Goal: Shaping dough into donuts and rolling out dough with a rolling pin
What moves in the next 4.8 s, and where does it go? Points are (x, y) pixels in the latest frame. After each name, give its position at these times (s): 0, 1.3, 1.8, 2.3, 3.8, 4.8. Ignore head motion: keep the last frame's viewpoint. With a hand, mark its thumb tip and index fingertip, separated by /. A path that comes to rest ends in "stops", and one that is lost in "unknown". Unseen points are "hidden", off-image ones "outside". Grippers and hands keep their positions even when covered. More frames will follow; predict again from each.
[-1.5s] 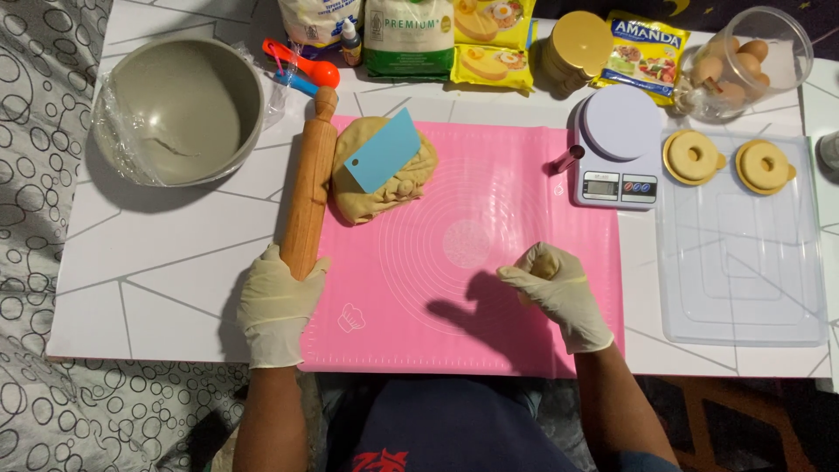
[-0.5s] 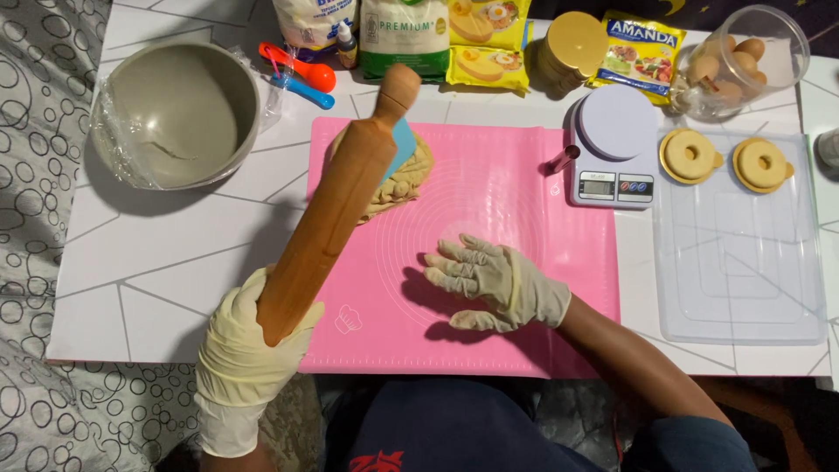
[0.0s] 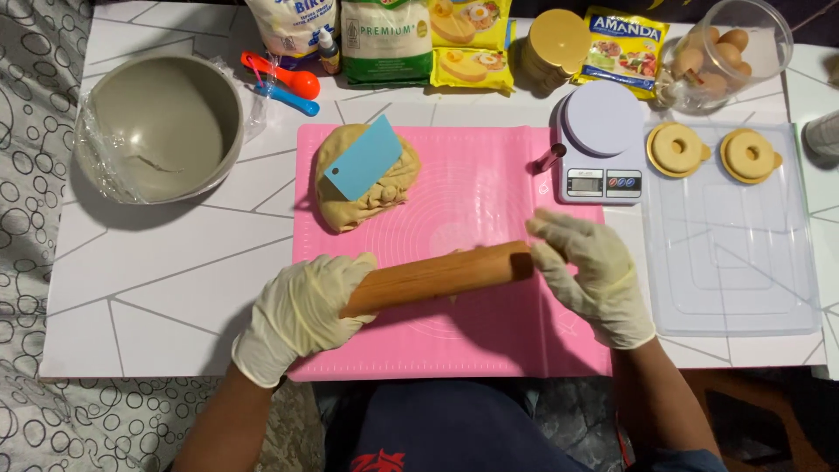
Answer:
wooden rolling pin: (422, 279) (444, 288) (448, 302) (450, 321) (443, 285) (432, 258)
left hand: (372, 315)/(367, 264) (422, 296)/(408, 270) (433, 316)/(404, 273) (425, 335)/(418, 302) (417, 265)/(404, 212) (374, 187)/(326, 162)
right hand: (537, 250)/(540, 227) (517, 279)/(514, 247) (517, 308)/(522, 269) (512, 333)/(528, 297) (499, 243)/(514, 212) (509, 179)/(520, 196)

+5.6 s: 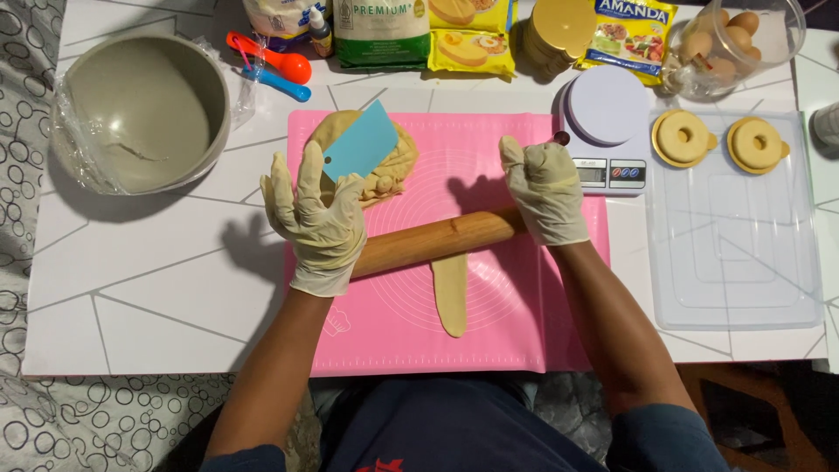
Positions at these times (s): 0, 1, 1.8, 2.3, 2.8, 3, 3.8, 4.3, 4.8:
wooden rolling pin: (427, 243) (450, 287) (423, 234) (432, 255) (422, 229) (420, 224) (423, 237) (431, 264) (436, 280)
left hand: (373, 183)/(328, 160) (384, 314)/(396, 295) (376, 217)/(340, 160) (397, 251)/(366, 204) (374, 193)/(320, 147) (365, 182)/(307, 137) (377, 214)/(324, 172) (394, 261)/(371, 220) (401, 293)/(397, 254)
right hand: (505, 150)/(524, 178) (511, 276)/(517, 238) (461, 175)/(465, 134) (479, 221)/(480, 172) (450, 164)/(454, 137) (446, 156)/(451, 132) (462, 190)/(469, 148) (482, 230)/(486, 184) (476, 271)/(480, 214)

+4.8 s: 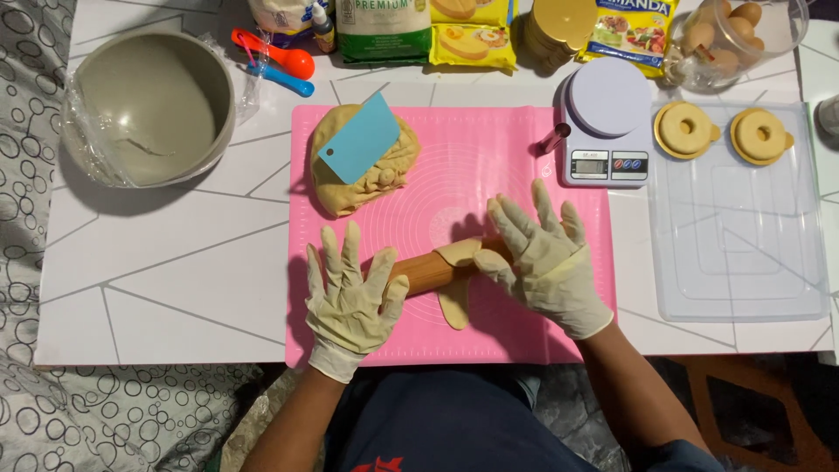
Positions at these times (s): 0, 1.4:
right hand: (477, 261)/(481, 204) (472, 227)/(476, 230)

